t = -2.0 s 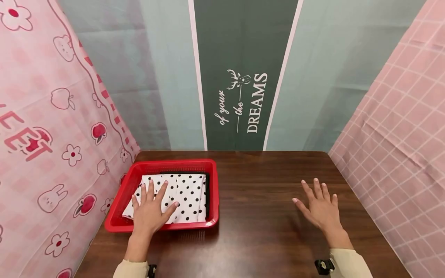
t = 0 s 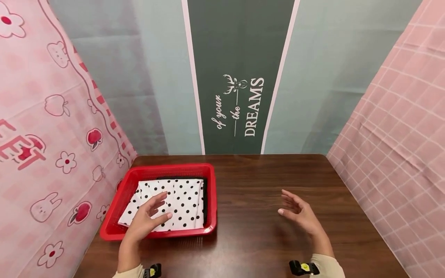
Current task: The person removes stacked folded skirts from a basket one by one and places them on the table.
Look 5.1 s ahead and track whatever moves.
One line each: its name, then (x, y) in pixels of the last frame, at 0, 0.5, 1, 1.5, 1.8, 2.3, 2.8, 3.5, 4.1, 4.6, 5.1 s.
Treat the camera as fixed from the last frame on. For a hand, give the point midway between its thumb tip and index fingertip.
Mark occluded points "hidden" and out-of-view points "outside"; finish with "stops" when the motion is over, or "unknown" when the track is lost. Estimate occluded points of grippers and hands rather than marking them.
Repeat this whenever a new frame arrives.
left hand: (171, 205) (158, 207) (149, 205) (144, 201) (139, 199) (136, 198) (138, 194) (142, 195) (145, 198) stops
right hand: (286, 204) (266, 205) (251, 203) (238, 199) (226, 197) (217, 190) (205, 189) (193, 194) (192, 198) (189, 204) (188, 203)

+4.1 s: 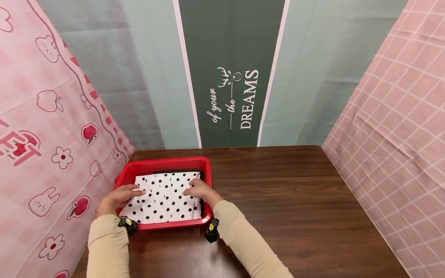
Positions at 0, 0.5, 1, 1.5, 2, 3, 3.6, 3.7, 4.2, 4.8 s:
white polka-dot skirt: (164, 198) (165, 197) (164, 198) (163, 198) (164, 198) (162, 195) (165, 189) stops
right hand: (188, 191) (186, 197) (184, 196) (182, 197) (183, 195) (182, 191) (188, 181) (189, 181) (188, 179) (193, 179)

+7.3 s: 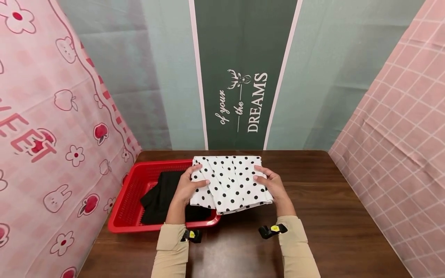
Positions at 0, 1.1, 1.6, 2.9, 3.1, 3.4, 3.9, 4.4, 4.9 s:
white polka-dot skirt: (230, 184) (251, 176) stops
left hand: (208, 175) (235, 169) (241, 168) (241, 181) (240, 179) (241, 176) stops
right hand: (260, 173) (278, 167) (282, 168) (274, 177) (276, 178) (278, 177) (285, 175) (287, 174) (281, 178)

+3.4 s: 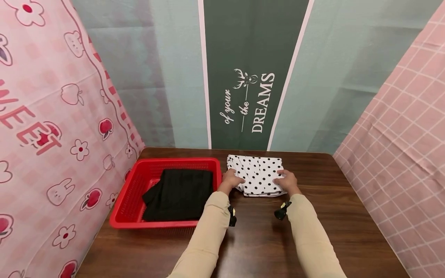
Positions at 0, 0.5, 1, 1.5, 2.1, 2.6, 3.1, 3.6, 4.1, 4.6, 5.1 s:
left hand: (245, 177) (246, 175) (246, 176) (246, 177) (239, 180) (226, 181) (213, 184) (199, 188) (180, 185) (168, 179) (164, 175)
right hand: (282, 178) (289, 177) (292, 177) (285, 180) (276, 185) (263, 185) (255, 184) (242, 185) (224, 178) (212, 172) (205, 171)

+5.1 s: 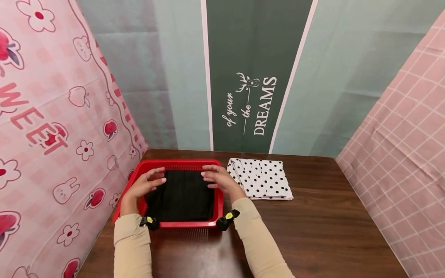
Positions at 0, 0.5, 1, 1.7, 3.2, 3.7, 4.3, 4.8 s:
left hand: (166, 176) (164, 176) (161, 182) (164, 189) (158, 189) (163, 187) stops
right hand: (206, 172) (203, 177) (202, 183) (201, 190) (189, 193) (191, 188) (190, 190) (195, 183)

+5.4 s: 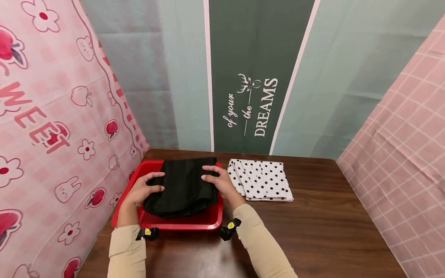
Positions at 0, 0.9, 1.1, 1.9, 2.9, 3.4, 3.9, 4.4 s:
black folded skirt: (184, 187) (189, 190) (195, 192) (220, 196) (251, 201) (262, 208) (265, 217) (265, 225)
left hand: (167, 182) (170, 186) (174, 188) (200, 192) (231, 196) (246, 202) (252, 210) (251, 219)
right hand: (205, 174) (211, 177) (218, 179) (247, 183) (278, 190) (289, 197) (291, 208) (291, 216)

